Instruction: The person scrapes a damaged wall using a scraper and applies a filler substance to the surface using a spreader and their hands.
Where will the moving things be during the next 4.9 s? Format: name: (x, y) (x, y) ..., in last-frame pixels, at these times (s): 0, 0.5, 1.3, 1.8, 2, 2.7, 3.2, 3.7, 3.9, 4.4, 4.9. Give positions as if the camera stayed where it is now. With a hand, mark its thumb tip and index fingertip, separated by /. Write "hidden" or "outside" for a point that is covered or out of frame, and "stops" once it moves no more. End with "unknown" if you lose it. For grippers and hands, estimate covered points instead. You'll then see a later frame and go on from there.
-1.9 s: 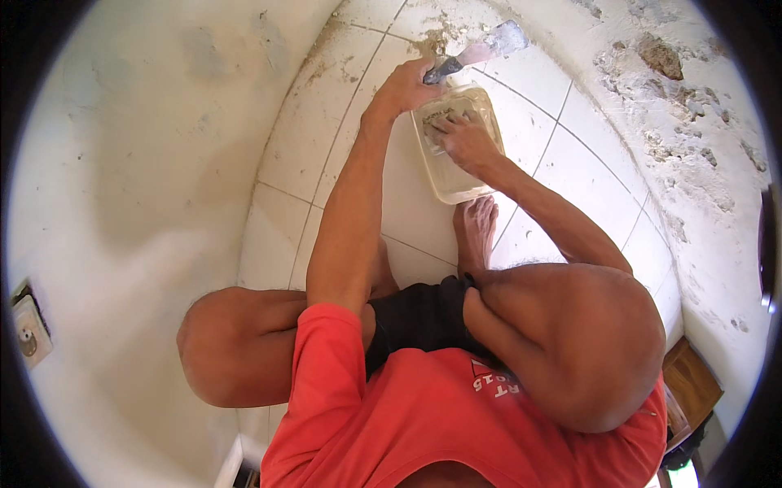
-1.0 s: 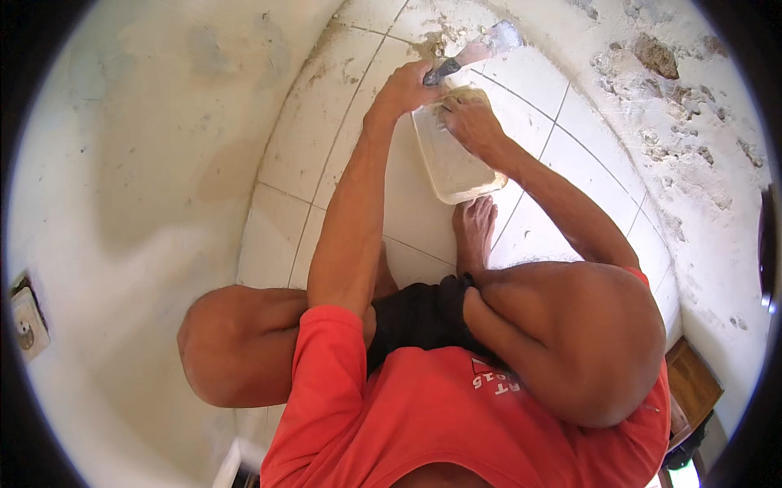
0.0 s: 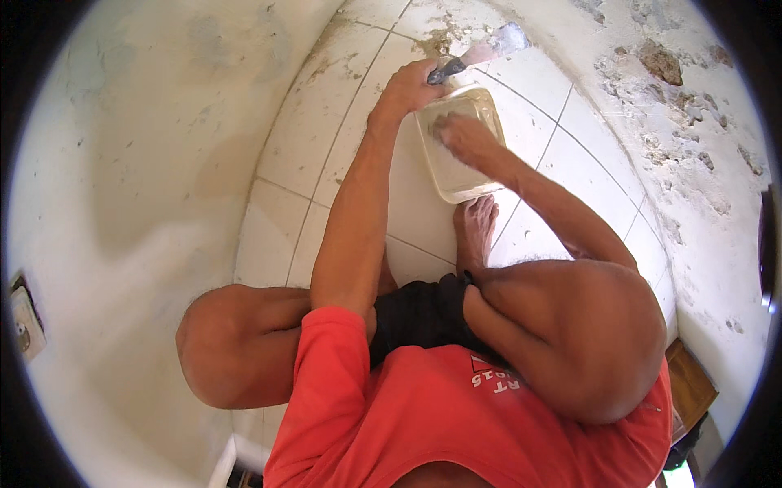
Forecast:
metal putty knife with dark handle: (479, 54) (503, 47) (514, 56) (521, 55) (513, 57) (497, 48) (498, 46) (497, 46) (489, 45) (479, 49) (467, 46)
flat rectangular green-stained spreader: (452, 118) (508, 114) (481, 113) (494, 123) (482, 119) (496, 123) (491, 119) (497, 146) (495, 146) (464, 165) (461, 163)
rectangular plastic filler tub: (462, 145) (460, 155) (419, 171) (430, 169) (421, 172) (406, 170) (408, 169) (410, 172) (402, 174) (399, 167) (393, 172)
left hand: (448, 91)/(437, 82) (467, 81)/(461, 64) (472, 82)/(468, 70) (481, 80)/(476, 68) (480, 85)/(475, 72) (465, 82)/(459, 72) (461, 80)/(454, 70) (463, 81)/(460, 73) (457, 84)/(453, 74) (450, 83)/(442, 65) (443, 87)/(432, 78)
right hand: (445, 134)/(445, 134) (517, 118)/(511, 96) (492, 132)/(490, 128) (502, 144)/(505, 144) (490, 133)/(485, 134) (503, 129)/(507, 111) (499, 129)/(507, 113) (508, 155)/(519, 147) (503, 157)/(515, 152) (466, 174)/(477, 174) (474, 169)/(479, 166)

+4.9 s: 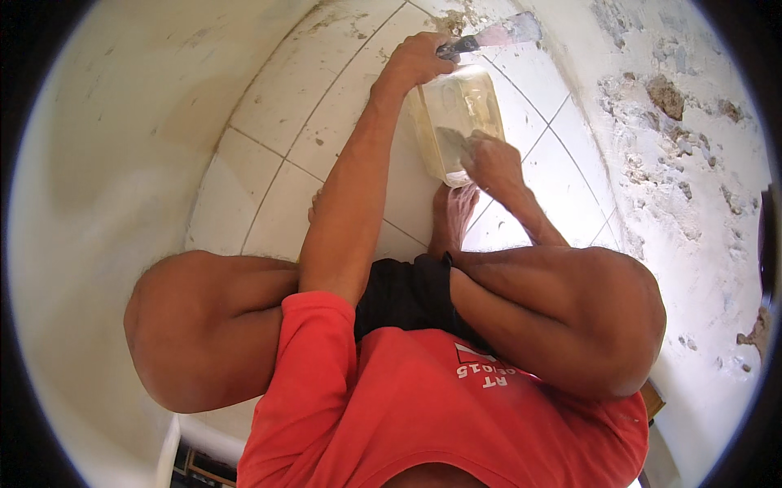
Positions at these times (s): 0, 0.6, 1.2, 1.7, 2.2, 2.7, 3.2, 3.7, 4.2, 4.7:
metal putty knife with dark handle: (490, 37) (487, 39) (471, 34) (422, 36) (430, 35) (340, 24) (65, 114) hidden hidden hidden
flat rectangular green-stained spreader: (455, 146) (447, 160) (448, 148) (494, 125) (541, 82) hidden hidden hidden hidden hidden
rectangular plastic filler tub: (457, 124) (521, 121) (577, 128) (509, 112) (604, 129) stops
left hand: (455, 69)/(446, 58) (457, 73)/(450, 65) (444, 71)/(438, 65) (411, 74)/(396, 70) (425, 77)/(408, 75) (350, 106)/(323, 100) (117, 218)/(98, 228) (104, 312)/(85, 323) (93, 301)/(74, 306) (103, 318)/(81, 324)
right hand: (466, 155)/(471, 153) (459, 170)/(463, 169) (453, 156)/(455, 151) (498, 136)/(490, 127) (546, 107)/(525, 79) unknown

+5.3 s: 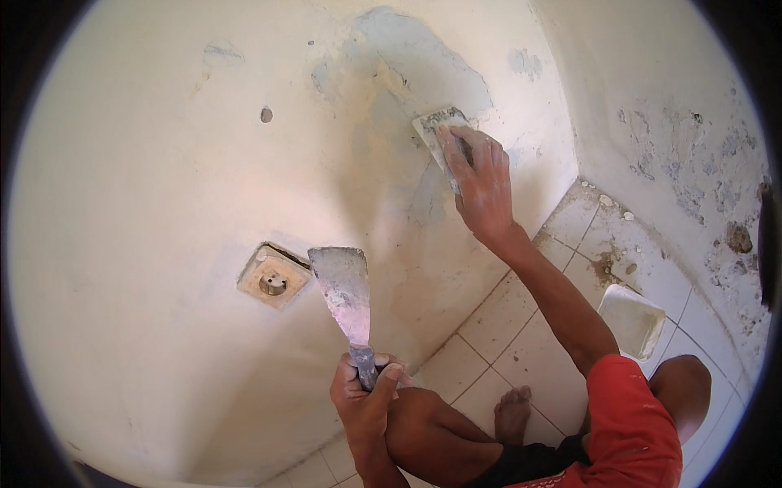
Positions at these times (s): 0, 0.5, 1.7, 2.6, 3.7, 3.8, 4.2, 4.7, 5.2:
flat rectangular green-stained spreader: (446, 143) (432, 177) (423, 186) (440, 165) (404, 166) (416, 187) (412, 184) (397, 159) (385, 158)
right hand: (462, 168)/(446, 130) (454, 203)/(430, 169) (442, 209)/(420, 175) (459, 188)/(436, 144) (421, 184)/(401, 145) (433, 202)/(409, 165) (431, 195)/(408, 157) (420, 179)/(397, 135) (405, 179)/(378, 141)

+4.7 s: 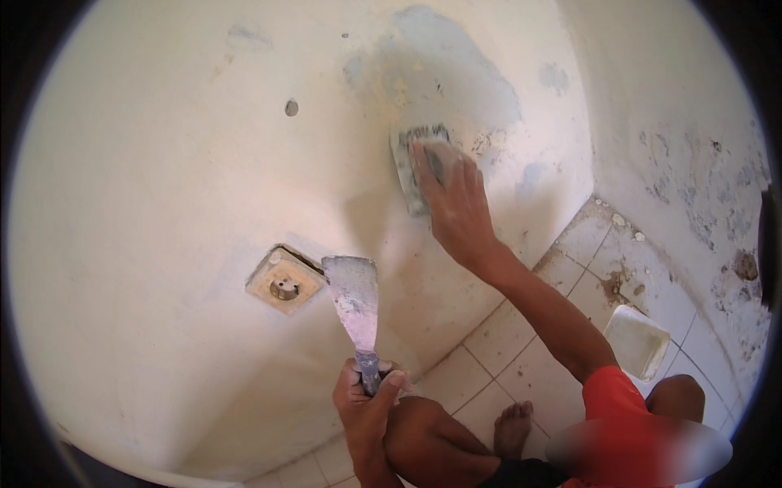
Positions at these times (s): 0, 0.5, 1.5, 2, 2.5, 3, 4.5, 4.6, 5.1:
flat rectangular green-stained spreader: (420, 165) (409, 163) (439, 175) (427, 187) (445, 138) (470, 108) (421, 236) (426, 235) (435, 172)
right hand: (442, 187)/(423, 141) (427, 186)/(402, 145) (472, 184)/(434, 151) (451, 204)/(425, 166) (469, 159)/(443, 121) (481, 139)/(464, 90) (445, 244)/(416, 211) (452, 240)/(424, 207) (467, 188)/(429, 158)

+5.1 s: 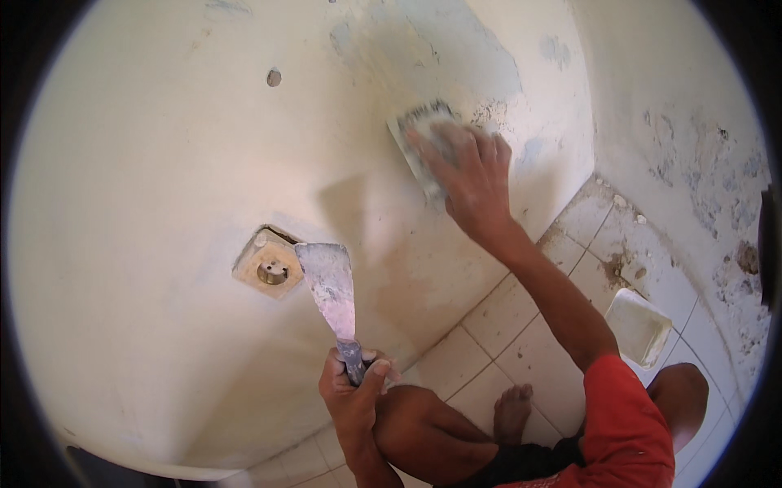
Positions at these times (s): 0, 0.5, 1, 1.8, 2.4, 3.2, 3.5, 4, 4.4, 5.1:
metal putty knife with dark handle: (336, 309) (346, 303) (333, 310) (529, 277) (511, 380) (475, 418) (473, 425) (480, 420) (477, 414) (480, 410)
flat rectangular green-stained spreader: (425, 145) (431, 103) (496, 140) (571, 137) (514, 136) (421, 138) (375, 167) (445, 124) (420, 141) (433, 158)
left hand: (383, 358)/(369, 352) (386, 353)/(372, 348) (385, 362)/(370, 356) (508, 321)/(489, 321) (462, 442)/(452, 421) (426, 450)/(412, 435) (423, 453)/(409, 435) (423, 451)/(413, 432) (424, 445)/(412, 428) (422, 440)/(412, 422)
right hand: (460, 162)/(417, 130) (460, 127)/(426, 87) (493, 171)/(498, 138) (601, 132)/(587, 132) (585, 121)/(524, 148) (386, 137)/(433, 146) (346, 170)/(390, 174) (442, 101)/(432, 143) (382, 134)/(427, 151) (427, 133)/(429, 185)

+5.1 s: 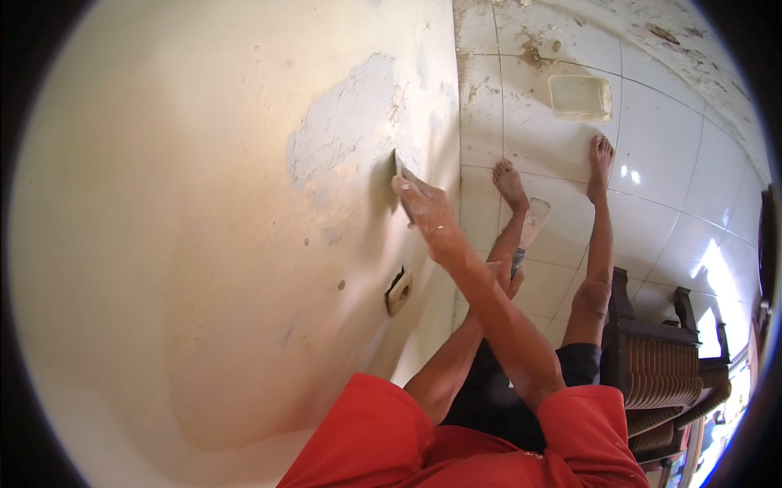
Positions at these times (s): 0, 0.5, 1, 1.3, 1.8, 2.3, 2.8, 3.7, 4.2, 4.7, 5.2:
flat rectangular green-stained spreader: (401, 177) (401, 175) (382, 198) (383, 237) (360, 246) (382, 234) (341, 253) (335, 258) (332, 258) (328, 271) (343, 281)
right hand: (397, 185)/(406, 181) (396, 201)/(402, 177) (371, 241)/(381, 189) (379, 265)/(380, 222) (357, 270)/(366, 217) (384, 260)/(387, 217) (337, 290)/(344, 234) (337, 294)/(333, 238) (336, 298)/(322, 254) (333, 305)/(333, 254) (355, 310)/(337, 263)

